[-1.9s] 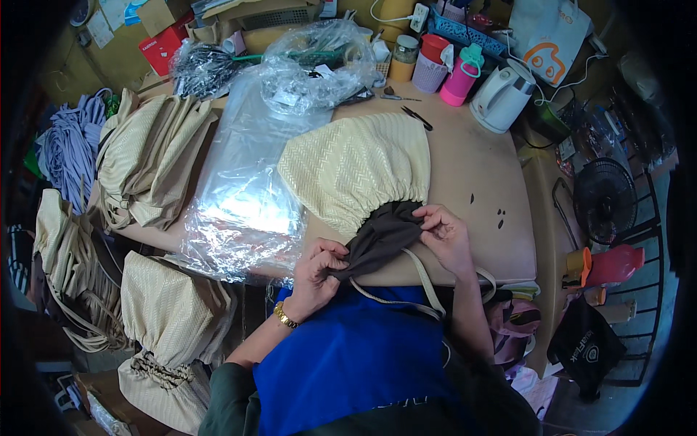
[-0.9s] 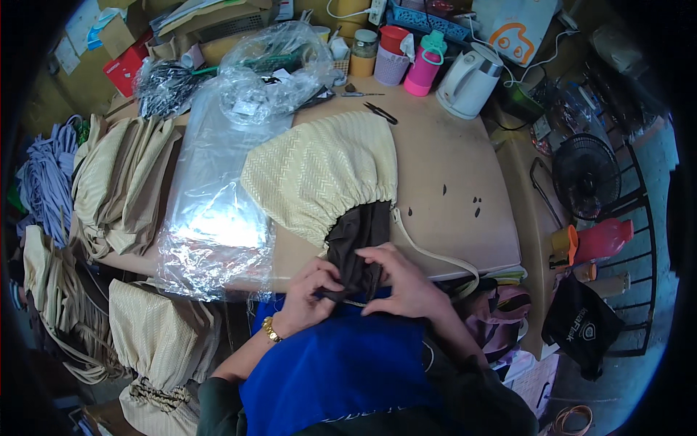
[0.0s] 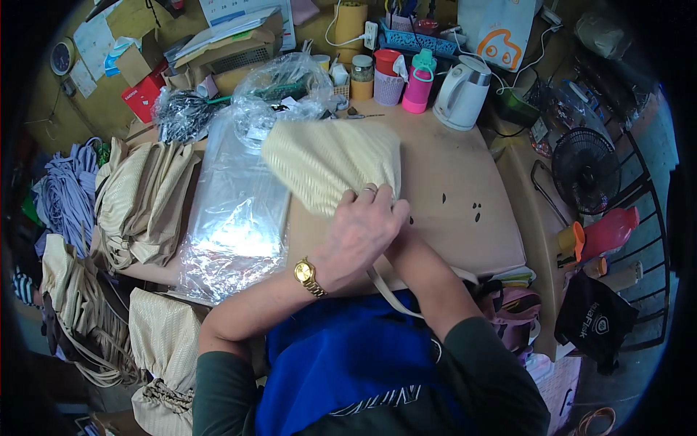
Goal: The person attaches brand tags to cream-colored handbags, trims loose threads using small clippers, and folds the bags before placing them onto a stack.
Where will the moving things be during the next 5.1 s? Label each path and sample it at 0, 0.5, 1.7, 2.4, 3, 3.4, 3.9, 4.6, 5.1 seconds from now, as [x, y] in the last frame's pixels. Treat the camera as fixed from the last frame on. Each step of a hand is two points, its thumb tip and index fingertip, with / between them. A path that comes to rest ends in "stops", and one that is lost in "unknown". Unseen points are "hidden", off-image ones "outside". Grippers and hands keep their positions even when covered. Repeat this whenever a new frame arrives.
cream woven handbag with strap: [332, 163] [336, 181] [342, 269] [309, 225] stops
clear plastic bag of tags: [283, 96] [283, 96] [283, 96] [282, 109] [281, 119] [269, 103] [269, 113] [266, 110] [270, 123]
left hand: [377, 214]/[385, 205] [316, 266]/[329, 220] [281, 182]/[284, 175] [253, 118]/[259, 110] [264, 123]/[238, 117] [239, 119]/[246, 115] [210, 110]/[222, 105] [218, 103]/[207, 104] [208, 122]/[210, 101]
right hand: [333, 194]/[335, 187] [368, 284]/[373, 263] outside [304, 119]/[297, 109] [317, 108]/[337, 107] [288, 63]/[281, 64] [318, 91]/[321, 86] [323, 86]/[321, 77] [301, 110]/[293, 106]

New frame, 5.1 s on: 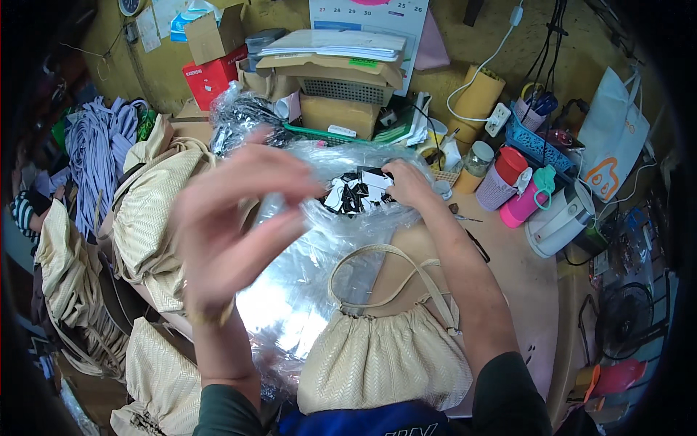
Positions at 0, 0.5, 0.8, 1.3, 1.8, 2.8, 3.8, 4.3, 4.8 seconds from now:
clear plastic bag of tags: [354, 191] [347, 185] [351, 186] [349, 183] [352, 181] [363, 182] stops
left hand: [304, 233]/[317, 200] outside [374, 361]/[376, 346] [390, 353]/[395, 348] stops
right hand: [391, 183]/[382, 173] [366, 205]/[369, 197] [336, 200]/[333, 193] [348, 168]/[349, 163] [368, 151]/[367, 153] [403, 173]/[397, 166] [398, 169]/[400, 167] [395, 185]/[392, 178] [383, 155]/[389, 152]

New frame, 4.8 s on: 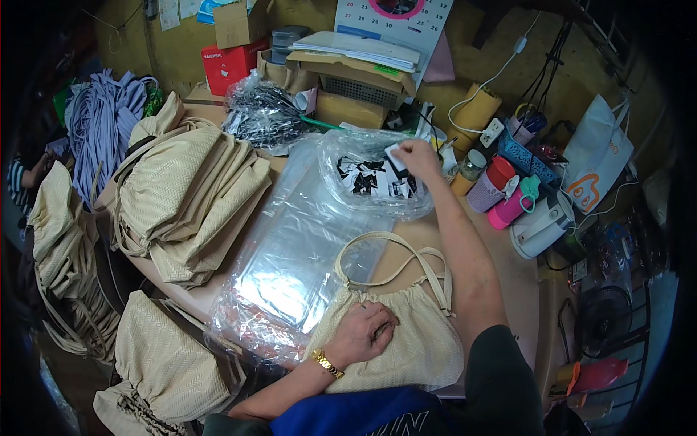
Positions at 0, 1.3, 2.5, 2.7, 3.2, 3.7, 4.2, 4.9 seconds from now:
cream woven handbag with strap: [396, 343] [396, 343] [395, 350] [390, 366] stops
black and white brand tag: [396, 157] [442, 328] [472, 363] [458, 359] [448, 336] [445, 328] [440, 320] hidden
left hand: [392, 328]/[397, 324] [439, 323]/[440, 301] [420, 297]/[405, 270] [424, 324]/[399, 301] [404, 282]/[404, 289] [403, 283]/[406, 287] [402, 281]/[405, 287] [406, 300]/[403, 297]
right hand: [393, 154]/[398, 152] [440, 319]/[436, 320] [474, 329]/[463, 335] [456, 318]/[450, 317] [449, 307]/[447, 304] [439, 295]/[439, 292] [439, 294]/[438, 293] [438, 307]/[441, 306]

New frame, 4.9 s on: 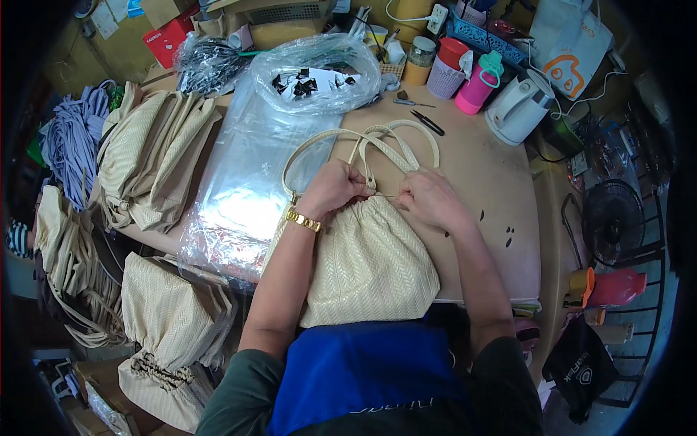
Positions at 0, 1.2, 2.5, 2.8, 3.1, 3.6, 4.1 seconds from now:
black and white brand tag: hidden [382, 232] [367, 214] [366, 215] [365, 215] [364, 223] [367, 222]
left hand: [367, 193]/[363, 191] [357, 195]/[351, 170] [343, 185]/[348, 187] [344, 186]/[348, 195] [346, 186]/[349, 195] [355, 198]/[356, 203] [354, 201]/[357, 200]
right hand: [403, 195]/[408, 195] [363, 198]/[358, 184] [368, 191]/[368, 191] [364, 194]/[365, 193] [363, 194]/[365, 193] [365, 205]/[366, 202] [367, 204]/[370, 202]

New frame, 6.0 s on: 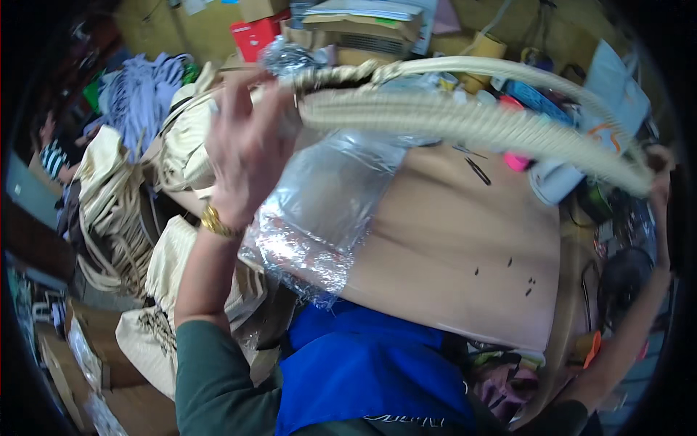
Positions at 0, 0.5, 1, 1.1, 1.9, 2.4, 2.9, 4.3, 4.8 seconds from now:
cream woven handbag with strap: [436, 114] [323, 182] [330, 179] [333, 181] [334, 185] [319, 180] [320, 183] [479, 260] [475, 269]
left hand: [278, 113]/[288, 88] [360, 255]/[360, 234] [395, 251]/[413, 220] [394, 249]/[407, 225] [406, 260]/[411, 252] [375, 213]/[377, 202] [350, 208]/[373, 178] [418, 270]/[435, 266] [417, 268]/[429, 259]
right hand: [650, 187]/[648, 183] [516, 304]/[522, 295] [508, 307]/[515, 297] [509, 307]/[516, 300] [410, 289]/[418, 273] [429, 272]/[432, 252] [408, 261]/[401, 247] [560, 225]/[556, 192] [486, 223]/[474, 209]

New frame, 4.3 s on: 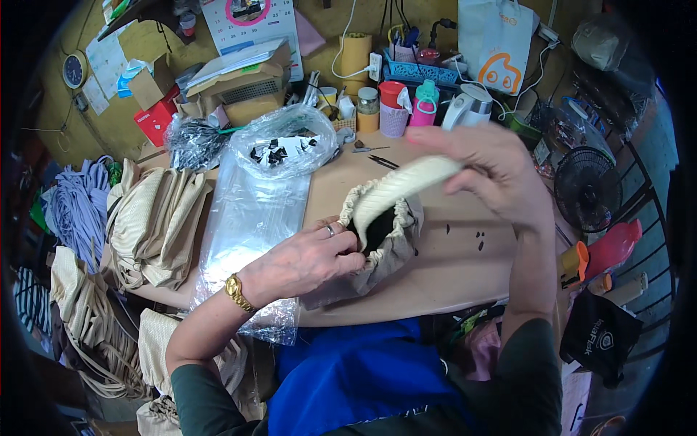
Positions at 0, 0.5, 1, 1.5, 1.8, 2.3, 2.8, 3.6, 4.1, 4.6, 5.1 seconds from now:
cream woven handbag with strap: [370, 245] [376, 254] [362, 259] [367, 259] [362, 260] [352, 248] [351, 264] [348, 268] [348, 270] [344, 263] [373, 251]
left hand: [342, 274]/[355, 265] [340, 273]/[347, 261] [335, 278]/[342, 265] [339, 275]/[347, 268] [319, 266]/[330, 259] [300, 248]/[312, 244] [335, 253]/[339, 232] [350, 247]/[345, 245] [350, 257]/[345, 252] [316, 264]/[313, 245] [327, 189]/[330, 173]
right hand: [445, 177]/[421, 150] [356, 211]/[350, 203] [396, 243]/[363, 232] [375, 261]/[370, 257] [393, 232]/[372, 231] [396, 220]/[376, 203] [371, 269]/[369, 251] [372, 267]/[370, 260] [369, 269]/[371, 260] [384, 266]/[388, 256] [392, 168]/[393, 170]

